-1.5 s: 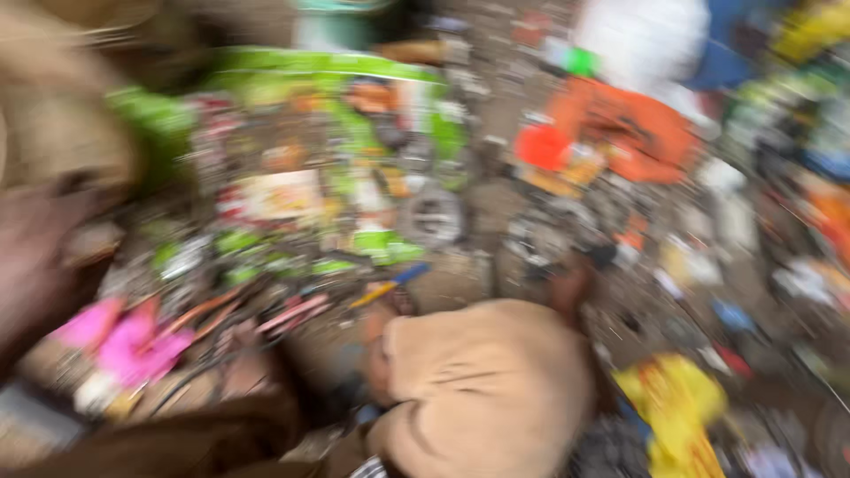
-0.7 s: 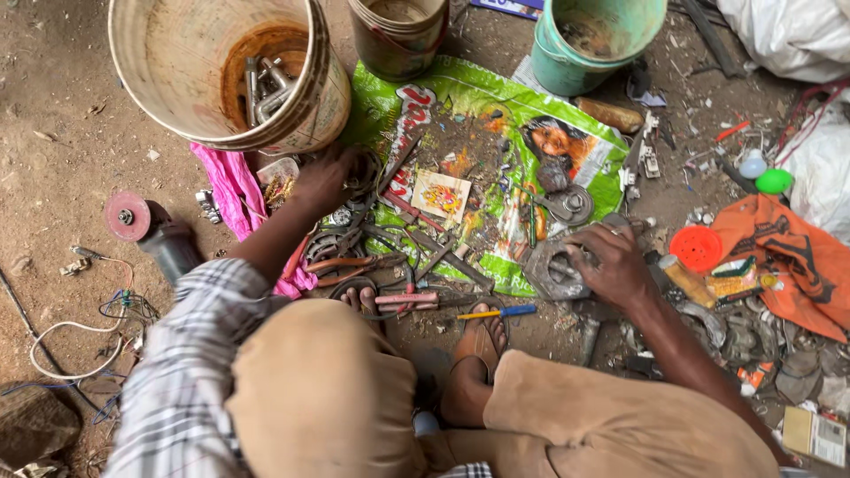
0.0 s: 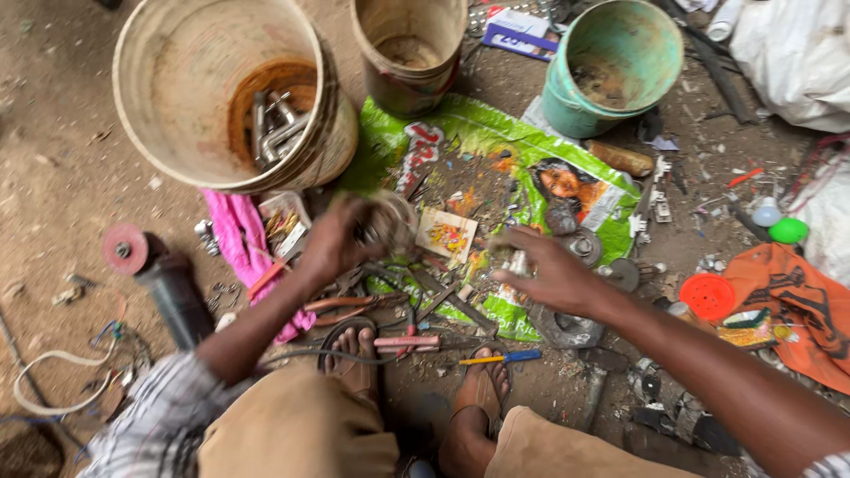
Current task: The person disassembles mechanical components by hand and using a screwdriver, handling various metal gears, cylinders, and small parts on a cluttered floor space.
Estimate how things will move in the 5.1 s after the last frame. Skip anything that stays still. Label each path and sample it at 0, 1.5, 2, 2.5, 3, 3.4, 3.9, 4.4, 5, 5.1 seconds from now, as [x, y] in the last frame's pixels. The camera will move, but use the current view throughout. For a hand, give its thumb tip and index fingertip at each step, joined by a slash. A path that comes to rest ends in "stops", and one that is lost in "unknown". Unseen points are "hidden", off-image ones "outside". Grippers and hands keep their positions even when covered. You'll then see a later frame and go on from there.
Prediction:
round rusty metal assembly: [388, 223] [446, 254] [440, 251] [443, 255] [446, 285] [447, 276] [440, 263] [429, 258] [436, 258] [437, 259]
left hand: [382, 249]/[373, 202] [434, 254]/[449, 254] [437, 259]/[437, 241] [462, 280]/[452, 251] [435, 259]/[454, 268] [441, 259]/[456, 257] [429, 255]/[443, 249] [425, 257]/[430, 243] [436, 275]/[425, 244] [433, 273]/[419, 241]
right hand: [494, 279]/[492, 252] [470, 262]/[465, 238] [464, 270]/[472, 240] [475, 264]/[470, 238] [470, 289]/[454, 263] [466, 273]/[461, 255] [470, 260]/[463, 251] [456, 277]/[459, 258] [472, 270]/[470, 259] [475, 269]/[472, 259]

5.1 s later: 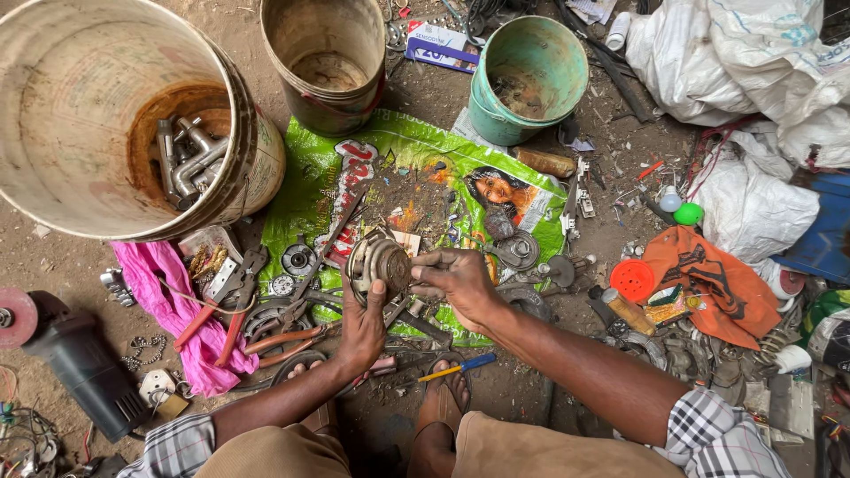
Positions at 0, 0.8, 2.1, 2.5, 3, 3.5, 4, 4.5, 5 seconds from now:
round rusty metal assembly: [380, 267] [378, 275] [338, 299] [392, 298] [426, 285] [487, 231] [445, 240] [417, 192] [407, 171]
small colourful picture card: [405, 243] [405, 243] [405, 243] [405, 243] [405, 243] [394, 279] [385, 290] stops
left hand: [377, 282]/[359, 252] [373, 292]/[357, 260] [325, 287]/[333, 284] [390, 320]/[395, 310] [422, 309]/[436, 286] [393, 284]/[395, 254] [311, 292]/[325, 269] [291, 338]/[313, 312] [299, 335]/[313, 317]
right hand: [418, 273]/[414, 263] [419, 288]/[416, 281] [534, 107]/[541, 96] [412, 283]/[388, 289] [443, 282]/[418, 260] [485, 247]/[489, 208] [444, 274]/[435, 211] [420, 230]/[404, 168] [405, 203]/[393, 149]

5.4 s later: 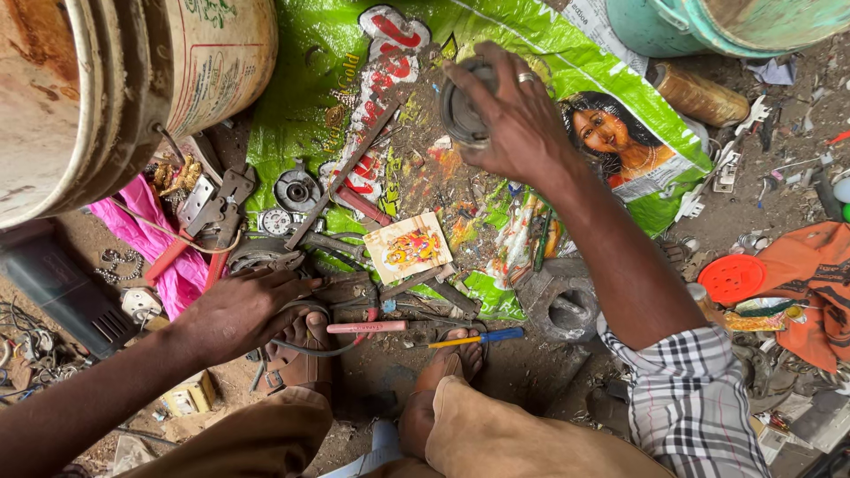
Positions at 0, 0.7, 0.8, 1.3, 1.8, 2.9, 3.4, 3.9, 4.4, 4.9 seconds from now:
round rusty metal assembly: [473, 102] [431, 121] [457, 102] [515, 105] [536, 219] [474, 304] [464, 299] [466, 297] [460, 295] [450, 309]
left hand: [299, 314]/[318, 277] [303, 315]/[320, 280] [302, 313]/[320, 280] [302, 309]/[312, 281] [344, 304]/[351, 289] [426, 279]/[436, 282] [417, 283]/[429, 291] [422, 289]/[439, 281] [431, 308]/[433, 298] [436, 315]/[431, 304]
right hand: [471, 161]/[456, 68] [428, 178]/[409, 93] [442, 159]/[437, 69] [486, 153]/[505, 61] [569, 235]/[548, 172] [509, 343]/[525, 316] [552, 339]/[546, 322] [489, 325]/[506, 301] [497, 322]/[500, 323] [459, 356]/[467, 314]

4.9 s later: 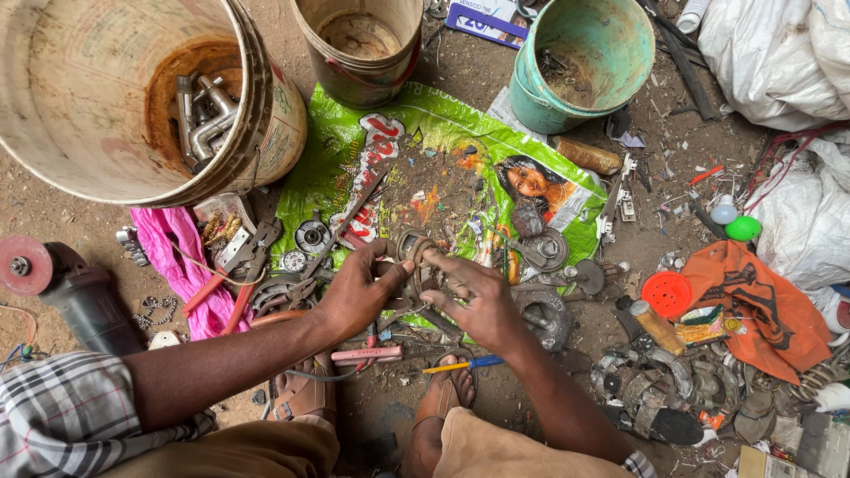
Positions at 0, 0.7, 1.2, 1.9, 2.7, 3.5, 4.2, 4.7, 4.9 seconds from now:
round rusty metal assembly: [420, 262] [386, 250] [345, 273] [330, 266] [329, 263] [333, 272] [334, 258] [340, 264] [340, 264]
small shiny metal clip: hidden hidden hidden hidden hidden hidden [476, 214] [484, 270] [532, 308]
left hand: [409, 265]/[408, 267] [371, 254]/[374, 262] [326, 269]/[325, 284] [317, 262]/[312, 257] [316, 258]/[313, 259] [315, 271]/[314, 263] [328, 275]/[316, 270] [472, 270]/[474, 271] [510, 313]/[511, 307]
right hand: [429, 299]/[432, 261] [590, 160]/[587, 179] [613, 62]/[627, 60] [469, 184]/[470, 180] [467, 179]/[460, 183] [439, 184]/[432, 161] [481, 220]/[478, 214] [483, 280]/[490, 269] [529, 317]/[538, 304]

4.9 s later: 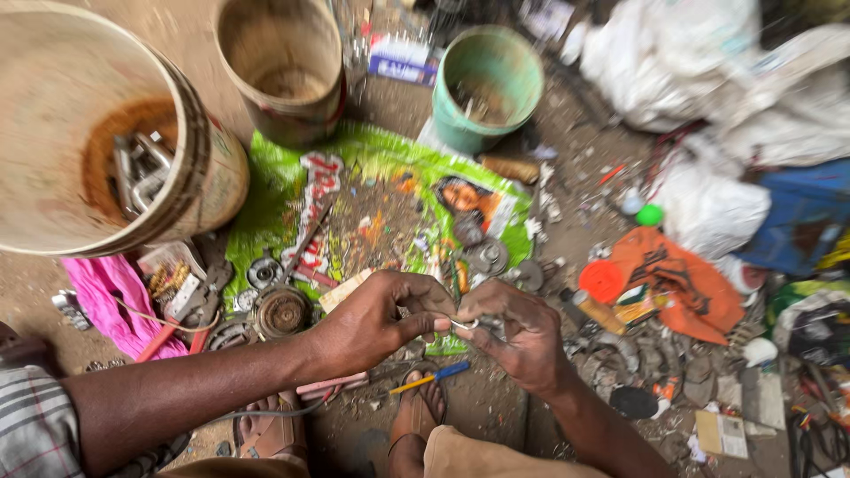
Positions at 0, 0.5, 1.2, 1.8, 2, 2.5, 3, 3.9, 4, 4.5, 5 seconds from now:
pink-handled pliers: [345, 385] [345, 385] [345, 385] [345, 385] [345, 385] [345, 385] [345, 385] [345, 385] [345, 385] [345, 385] [363, 371]
small shiny metal clip: [465, 323] [544, 466] [557, 440] [562, 428] [561, 428] [560, 431] [487, 374] [345, 288] [332, 276] [330, 277] [340, 298]
left hand: [444, 329]/[447, 325] [547, 475]/[539, 458] [539, 449]/[547, 430] [543, 465]/[553, 438] [545, 457]/[550, 437] [554, 470]/[550, 434] [469, 382]/[465, 366] [339, 292]/[334, 289] [329, 282]/[323, 280] [322, 282]/[319, 283] [332, 301]/[333, 299]
right hand: [464, 332]/[470, 318] outside/[559, 471] [607, 409]/[605, 397] [580, 427]/[575, 405] [579, 424]/[567, 402] [568, 421]/[555, 405] [522, 323]/[516, 309] [419, 306]/[420, 302] [390, 324]/[389, 320] [335, 328]/[323, 319] [392, 370]/[382, 355]

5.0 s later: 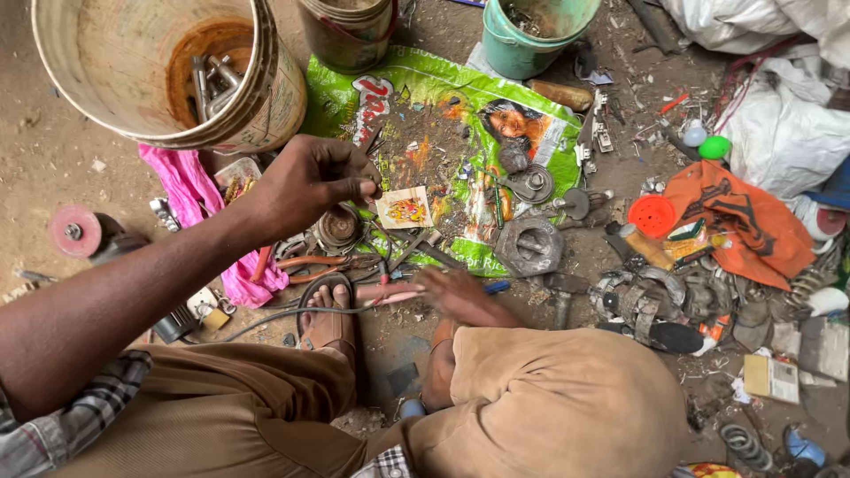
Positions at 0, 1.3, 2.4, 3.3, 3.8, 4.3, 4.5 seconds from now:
pink-handled pliers: [401, 292] [559, 274] [546, 245] [429, 239] [441, 270] [367, 325] [349, 354]
green screwdriver: [498, 202] [498, 202] [498, 202] [498, 202] [489, 200] [519, 256] [462, 311]
small shiny metal clip: [376, 190] [438, 196] [471, 219] hidden hidden hidden [350, 335]
left hand: [368, 190]/[370, 192] [424, 197]/[433, 190] [466, 227]/[462, 222] [417, 198]/[437, 218] [422, 238]/[444, 253] [356, 326]/[383, 349] [350, 361]/[359, 359]
right hand: [428, 295]/[419, 280] [557, 315]/[549, 292] [569, 285]/[542, 245] [449, 267]/[459, 243] [495, 224]/[502, 203] [512, 272]/[486, 251] [487, 331]/[460, 307]

